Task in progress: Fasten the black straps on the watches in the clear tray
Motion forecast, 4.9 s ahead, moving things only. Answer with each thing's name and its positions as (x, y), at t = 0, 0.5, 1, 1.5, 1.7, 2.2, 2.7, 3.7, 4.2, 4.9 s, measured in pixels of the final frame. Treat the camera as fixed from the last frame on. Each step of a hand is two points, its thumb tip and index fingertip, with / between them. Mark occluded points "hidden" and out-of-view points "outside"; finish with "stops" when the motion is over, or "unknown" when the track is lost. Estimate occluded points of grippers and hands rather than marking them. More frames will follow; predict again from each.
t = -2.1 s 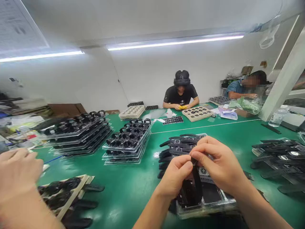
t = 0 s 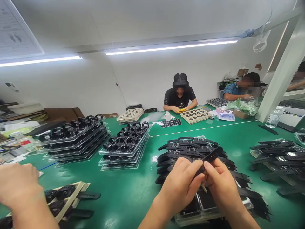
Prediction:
black smartwatch with buckle strap: (202, 169) (203, 168) (192, 168) (194, 171) (202, 173) (206, 177) (196, 188) (193, 188) stops
left hand: (201, 177)/(204, 164) (198, 176)/(205, 175) (193, 165)/(191, 161) (192, 173)/(195, 157) (203, 179)/(201, 165) (210, 188)/(205, 171) (203, 202)/(203, 186) (198, 194)/(195, 182) (197, 189)/(195, 181) unknown
right hand: (204, 161)/(199, 163) (206, 169)/(198, 168) (198, 176)/(193, 163) (198, 171)/(189, 159) (210, 163)/(204, 152) (220, 166)/(216, 154) (206, 183)/(199, 178) (203, 186)/(196, 187) (200, 185)/(193, 184) unknown

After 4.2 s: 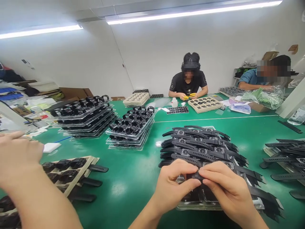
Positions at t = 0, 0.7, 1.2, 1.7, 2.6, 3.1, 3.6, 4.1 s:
black smartwatch with buckle strap: (195, 177) (196, 180) (196, 181) (200, 184) (199, 190) (204, 182) (208, 185) (205, 182)

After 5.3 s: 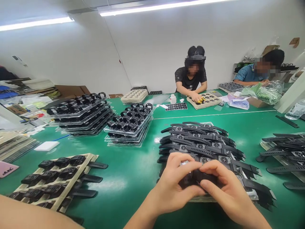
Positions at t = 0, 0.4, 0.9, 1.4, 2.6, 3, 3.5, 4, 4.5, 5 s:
black smartwatch with buckle strap: (197, 178) (199, 173) (201, 181) (210, 183) stops
black smartwatch with buckle strap: hidden hidden hidden hidden (233, 180) (233, 180) (234, 179) (239, 156) (196, 153) (208, 178)
left hand: (201, 184)/(201, 168) (193, 179)/(194, 184) (192, 179)/(191, 187) (182, 161)/(184, 167) (211, 185)/(212, 185) (185, 186)/(190, 181) (177, 183)/(183, 166) (183, 182)/(188, 171) (195, 163)/(193, 154) (195, 176)/(209, 175)
right hand: (201, 179)/(197, 173) (202, 181)/(198, 175) (201, 187)/(200, 182) (206, 192)/(199, 179) (240, 187)/(232, 174) (246, 185)/(235, 173) (250, 189)/(238, 174) (257, 169)/(252, 163) (211, 148)/(206, 142) (206, 164)/(195, 152)

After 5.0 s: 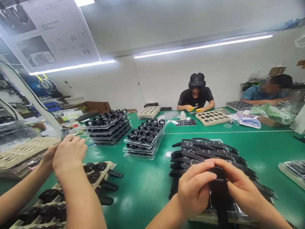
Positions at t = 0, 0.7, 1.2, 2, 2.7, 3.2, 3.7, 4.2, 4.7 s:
black smartwatch with buckle strap: (218, 184) (198, 171) (207, 177) (206, 178) (223, 169) (211, 169) (209, 170) (209, 173) (209, 191)
left hand: (207, 182)/(218, 177) (203, 161)/(200, 145) (205, 174)/(203, 171) (198, 164)/(199, 168) (215, 168)/(212, 177) (205, 156)/(207, 163) (211, 169)/(211, 164) (218, 174)/(214, 165) (209, 168)/(211, 182)

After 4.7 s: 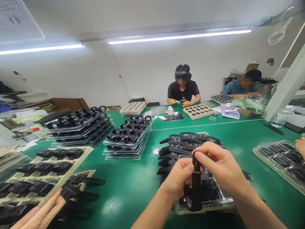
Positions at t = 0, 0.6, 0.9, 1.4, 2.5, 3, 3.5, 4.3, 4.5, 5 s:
black smartwatch with buckle strap: (196, 190) (201, 182) (200, 181) (201, 181) (209, 181) (207, 185) (205, 182) (202, 166) (202, 167) (199, 168)
left hand: (195, 166)/(197, 179) (197, 167)/(203, 181) (197, 167)/(203, 181) (195, 171)/(202, 184) (213, 180)/(214, 176) (153, 122)/(157, 121) (193, 161)/(196, 161) (198, 166)/(203, 163) (199, 169)/(201, 166) (202, 166)/(196, 169)
right hand: (195, 151)/(194, 158) (197, 137)/(197, 145) (195, 137)/(195, 145) (195, 138)/(195, 145) (205, 144)/(199, 148) (204, 144)/(198, 148) (198, 138)/(194, 143) (204, 161)/(200, 159) (206, 162)/(200, 160) (207, 168)/(193, 168)

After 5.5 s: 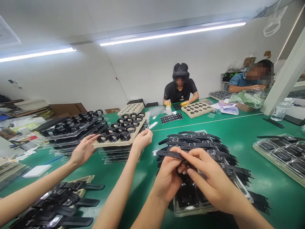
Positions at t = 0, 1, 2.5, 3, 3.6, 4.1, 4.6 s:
black smartwatch with buckle strap: (184, 167) (185, 167) (189, 168) (193, 168) (192, 172) (197, 168) (195, 168)
left hand: (185, 158)/(180, 157) (184, 160)/(180, 155) (186, 166)/(187, 159) (193, 170)/(192, 164) (193, 171)/(191, 163) (192, 171)/(192, 168) (196, 171)/(198, 163)
right hand: (189, 168)/(176, 149) (187, 172)/(180, 155) (193, 171)/(186, 162) (197, 170)/(193, 162) (198, 172)/(191, 161) (202, 163)/(197, 162) (202, 161)/(199, 160)

